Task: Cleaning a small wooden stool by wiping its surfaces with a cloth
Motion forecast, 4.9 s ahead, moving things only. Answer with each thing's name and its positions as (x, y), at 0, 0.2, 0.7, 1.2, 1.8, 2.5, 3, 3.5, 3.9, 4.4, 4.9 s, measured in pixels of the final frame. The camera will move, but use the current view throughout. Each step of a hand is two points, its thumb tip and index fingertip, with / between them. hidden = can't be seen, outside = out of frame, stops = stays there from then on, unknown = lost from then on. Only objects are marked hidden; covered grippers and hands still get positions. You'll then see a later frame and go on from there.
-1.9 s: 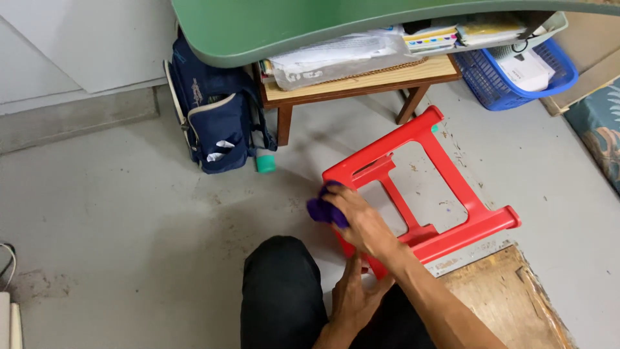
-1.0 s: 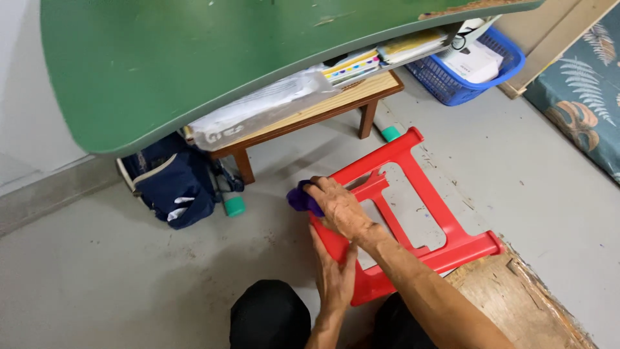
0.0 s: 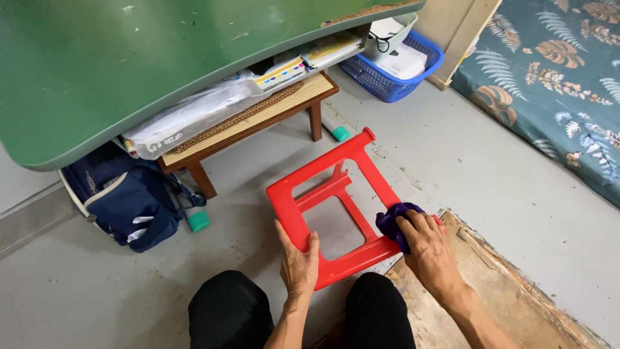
red plastic stool: (339, 208) (345, 214) (333, 211) (298, 213) (307, 233) (310, 221) (309, 220) (310, 219) (305, 213) (314, 211) (309, 218)
purple cloth: (397, 221) (403, 233) (389, 240) (377, 263) (367, 222) (304, 294) (387, 225) (318, 176) (262, 177) (275, 259) (316, 301)
left hand: (313, 234)/(274, 222) (316, 236)/(280, 222) (310, 241)/(304, 245) (298, 280)/(274, 267) (315, 299)/(268, 271) (289, 293)/(283, 272) (296, 275)/(264, 257) (304, 260)/(260, 248) (296, 258)/(255, 246) (296, 276)/(291, 259) (276, 273)/(294, 269)
right hand: (412, 244)/(398, 218) (409, 253)/(401, 231) (391, 265)/(392, 235) (377, 263)/(387, 240) (371, 238)/(377, 209) (315, 322)/(304, 290) (395, 248)/(395, 221) (331, 189)/(320, 169) (280, 186)/(265, 174) (297, 268)/(275, 250) (322, 315)/(320, 286)

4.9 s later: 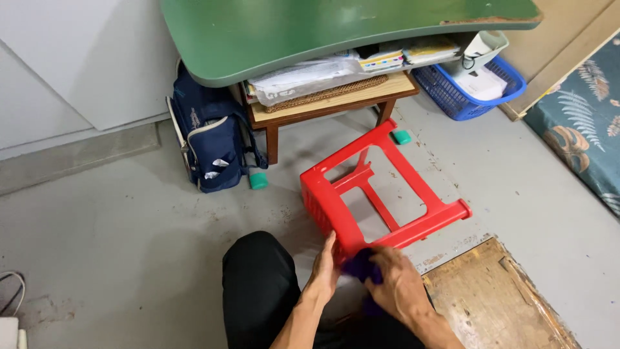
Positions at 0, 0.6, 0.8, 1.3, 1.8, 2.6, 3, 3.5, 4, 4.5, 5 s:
red plastic stool: (373, 194) (363, 207) (365, 198) (352, 207) (358, 206) (474, 135) (491, 115) (493, 115) (515, 119) (508, 128) (508, 128)
purple cloth: (362, 268) (416, 239) (454, 228) (423, 231) (430, 256) (531, 175) (521, 161) (514, 153) (547, 156) (478, 198) (390, 216)
left hand: (333, 234)/(347, 236) (312, 230)/(295, 224) (322, 215)/(319, 208) (320, 213)/(307, 202) (328, 238)/(305, 234) (455, 146)/(427, 144) (490, 135)/(461, 133) (493, 136)/(463, 134) (522, 141)/(492, 140) (425, 165)/(426, 162) (334, 176)/(328, 172)
right hand: (366, 281)/(369, 256) (417, 211)/(408, 206) (442, 209)/(432, 191) (430, 212)/(422, 215) (431, 241)/(432, 242) (526, 165)/(533, 169) (521, 148)/(530, 153) (521, 135)/(523, 145) (548, 143)/(555, 146) (488, 186)/(493, 187) (394, 201)/(387, 197)

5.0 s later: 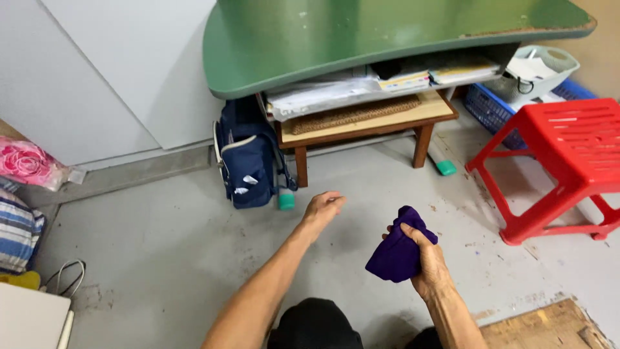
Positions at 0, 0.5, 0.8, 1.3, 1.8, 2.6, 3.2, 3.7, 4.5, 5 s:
purple cloth: (399, 247) (374, 197) (366, 186) (386, 185) (415, 215) (485, 139) (382, 96) (367, 147) (374, 151) (376, 156)
woven brown cushion: (356, 113) (356, 113) (363, 121) (362, 138) (394, 175) (436, 24) outside outside stops
clear plastic bag of papers: (322, 96) (322, 96) (322, 96) (322, 96) (322, 96) (322, 96) (322, 96) (330, 101) (335, 95) (334, 92)
left hand: (344, 199)/(342, 196) (323, 133)/(315, 128) (332, 137)/(328, 141) (342, 185)/(344, 183) (337, 177)/(319, 179) (345, 61)/(314, 42) (343, 52)/(335, 28) (326, 120)/(326, 87) (327, 105)/(328, 96) (304, 136)/(304, 148)
right hand: (402, 228)/(398, 225) (377, 177)/(373, 179) (372, 162)/(364, 170) (398, 162)/(383, 170) (419, 193)/(417, 194) (503, 115)/(501, 105) (370, 79)/(392, 37) (364, 128)/(376, 101) (369, 134)/(380, 118) (377, 127)/(381, 143)

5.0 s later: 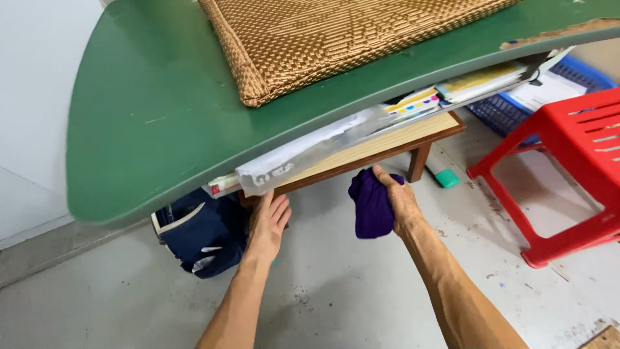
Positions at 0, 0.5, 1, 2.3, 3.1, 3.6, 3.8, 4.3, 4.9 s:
purple cloth: (373, 203) (370, 180) (403, 232) outside outside outside outside outside hidden
small wooden stool with light top: (354, 157) (358, 144) (371, 175) (438, 288) (471, 314) (436, 306) (443, 321) outside outside
left hand: (271, 188)/(274, 194) (285, 178)/(285, 173) (307, 229)/(307, 226) outside/(324, 331) outside (284, 329)/(270, 299) (315, 317)/(288, 287) (338, 332)/(321, 298) outside
right hand: (370, 165)/(375, 180) (365, 150)/(366, 161) (397, 206)/(387, 214) outside outside outside outside outside unknown

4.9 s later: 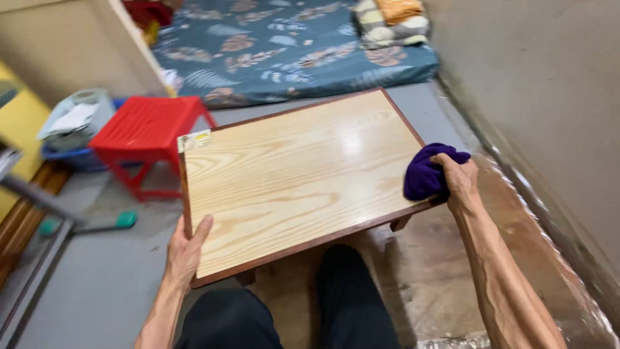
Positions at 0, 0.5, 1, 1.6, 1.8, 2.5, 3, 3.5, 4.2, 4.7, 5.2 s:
purple cloth: (430, 172) (497, 176) (445, 161) (310, 193) (302, 194) (476, 185) (459, 120) (338, 128) (290, 174) (411, 183) (344, 165)
small wooden stool with light top: (305, 179) (380, 164) (379, 158) (381, 157) (385, 158) (379, 153) stops
left hand: (208, 221)/(202, 211) (301, 175)/(293, 168) (307, 173)/(289, 155) (273, 158)/(281, 151) (273, 158)/(283, 154) (378, 190)/(381, 173) (418, 182)/(424, 161) (388, 192)/(386, 196) (257, 147)/(259, 147) (305, 158)/(299, 150) (300, 155)/(295, 140)
right hand: (432, 159)/(437, 160) (500, 162)/(510, 165) (404, 177)/(417, 149) (300, 200)/(299, 186) (289, 204)/(285, 187) (467, 181)/(485, 169) (453, 116)/(460, 103) (336, 127)/(334, 113) (283, 176)/(280, 163) (405, 177)/(411, 164) (337, 161)/(342, 152)

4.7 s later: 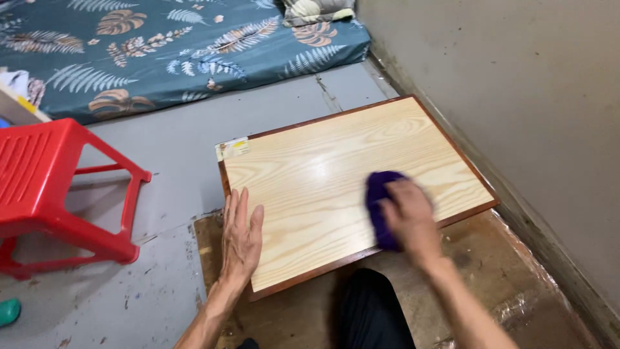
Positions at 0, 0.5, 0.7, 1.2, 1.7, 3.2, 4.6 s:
purple cloth: (389, 207) (310, 200) (256, 212) (421, 137) (242, 169) (422, 225) (405, 175)
small wooden stool with light top: (351, 186) (351, 186) (351, 186) (351, 186) (351, 186) (352, 189) (366, 178)
left hand: (261, 207)/(247, 190) (253, 205)/(239, 181) (246, 213)/(225, 187) (236, 208)/(220, 197) (227, 212)/(224, 202) (287, 293)/(270, 256) (282, 194)/(242, 183)
right hand: (382, 201)/(387, 185) (298, 195)/(304, 183) (237, 221)/(237, 199) (414, 128)/(424, 115) (233, 168)/(233, 150) (428, 217)/(429, 203) (400, 152)/(412, 159)

